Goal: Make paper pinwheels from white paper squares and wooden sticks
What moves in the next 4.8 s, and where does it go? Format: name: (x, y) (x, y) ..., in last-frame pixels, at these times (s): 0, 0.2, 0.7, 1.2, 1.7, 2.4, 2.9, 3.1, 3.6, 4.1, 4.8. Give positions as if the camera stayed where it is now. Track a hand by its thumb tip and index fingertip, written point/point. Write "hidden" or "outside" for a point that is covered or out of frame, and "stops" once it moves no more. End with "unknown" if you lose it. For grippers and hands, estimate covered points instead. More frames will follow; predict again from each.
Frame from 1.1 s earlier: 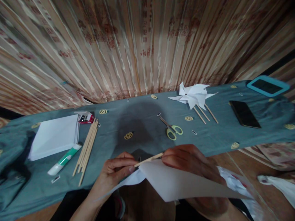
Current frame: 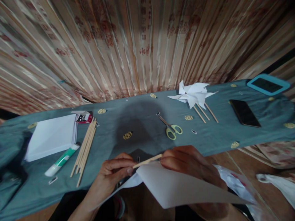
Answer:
white paper pinwheel head: (159, 183) (161, 179) (159, 184) (159, 185) (159, 185) (156, 164) (158, 154) (162, 151) (147, 172) (154, 208) (156, 218)
wooden stick: (140, 165) (140, 165) (140, 165) (140, 165) (139, 165) (140, 164) (137, 166) (127, 157) (124, 163) (138, 168) (145, 171)
left hand: (132, 168)/(136, 167) (133, 168)/(137, 168) (133, 168)/(137, 168) (135, 167)/(137, 168) (134, 168)/(137, 168) (133, 168)/(136, 170) (134, 172)/(137, 169) (125, 165)/(127, 155) (123, 172)/(128, 163) (135, 178)/(141, 177) (136, 188)/(130, 196)
right hand: (171, 175)/(161, 167) (167, 174)/(162, 164) (182, 187)/(161, 166) (181, 184)/(161, 165) (176, 185)/(160, 167) (165, 157)/(163, 159) (159, 152)/(160, 151) (161, 152)/(161, 148) (148, 171)/(148, 168) (174, 194)/(159, 200) (178, 209)/(166, 198)

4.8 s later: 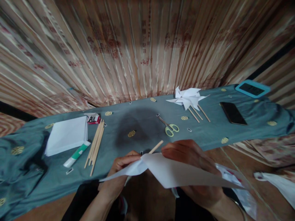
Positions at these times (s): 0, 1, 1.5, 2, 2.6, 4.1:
white paper pinwheel head: (157, 169) (158, 168) (158, 167) (159, 153) (154, 144) (143, 149)
wooden stick: (148, 154) (154, 153) (155, 154) (131, 175) hidden (141, 186)
left hand: (143, 163)/(138, 173) (140, 162)/(137, 174) (139, 162)/(136, 177) (139, 163)/(138, 170) (138, 168)/(143, 172) (145, 177)/(146, 173)
right hand: (170, 166)/(162, 156) (167, 163)/(162, 159) (172, 165)/(164, 158) (162, 148)/(162, 148) (154, 143)/(155, 142) (144, 149)/(148, 148)

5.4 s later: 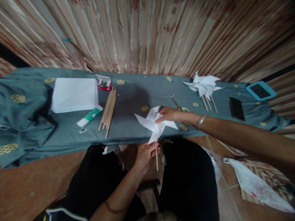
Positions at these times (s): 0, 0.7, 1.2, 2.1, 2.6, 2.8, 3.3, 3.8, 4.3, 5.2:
white paper pinwheel head: (155, 122) (154, 122) (154, 122) (154, 122) (154, 122) (154, 122) (154, 122) (156, 120) (159, 105) (160, 76)
wooden stick: (156, 149) (156, 149) (156, 148) (156, 148) (157, 148) (157, 149) (157, 147) (158, 147) (159, 134) (158, 105)
left hand: (162, 143)/(159, 141) (162, 143)/(159, 141) (161, 142)/(159, 142) (161, 141)/(159, 142) (161, 141)/(160, 142) (162, 141)/(160, 141) (162, 142)/(159, 140) (164, 141)/(161, 141) (164, 129)/(161, 128) (164, 108)/(159, 105)
right hand: (156, 123)/(157, 122) (155, 123)/(157, 122) (155, 123)/(157, 122) (155, 123)/(157, 123) (154, 123)/(157, 123) (154, 123)/(159, 123) (154, 123)/(157, 123) (156, 122)/(159, 122) (185, 96)/(184, 96) (153, 119)/(151, 121)

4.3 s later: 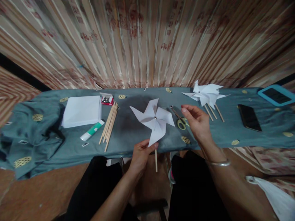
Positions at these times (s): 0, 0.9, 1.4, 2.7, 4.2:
white paper pinwheel head: (155, 118) (155, 91) (165, 97) (164, 99) (155, 98)
wooden stick: (156, 149) (155, 118) (159, 124) (159, 126) (156, 121)
left hand: (160, 144)/(158, 142) (160, 122)/(156, 119) (165, 127)/(161, 124) (163, 129)/(160, 125) (160, 128)/(158, 124)
right hand: (181, 109)/(181, 109) (150, 132)/(149, 134) (186, 105)/(184, 96) (187, 101)/(175, 97) (169, 114)/(168, 116)

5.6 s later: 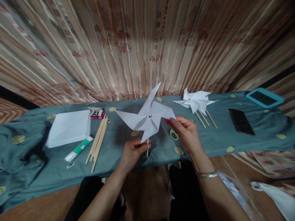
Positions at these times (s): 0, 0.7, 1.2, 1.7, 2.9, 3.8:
white paper pinwheel head: (150, 115) (144, 115) (146, 116) (149, 118) (133, 108) (191, 93)
wooden stick: (148, 139) (144, 136) (143, 136) (145, 149) (141, 129) (195, 113)
left hand: (152, 145)/(150, 141) (147, 143)/(146, 139) (147, 144)/(146, 142) (150, 150)/(148, 147) (147, 139)/(145, 135) (144, 141)/(142, 133)
right hand: (171, 119)/(170, 120) (159, 144)/(157, 138) (152, 139)/(153, 141) (164, 122)/(164, 117) (144, 150)/(144, 148) (193, 122)/(198, 125)

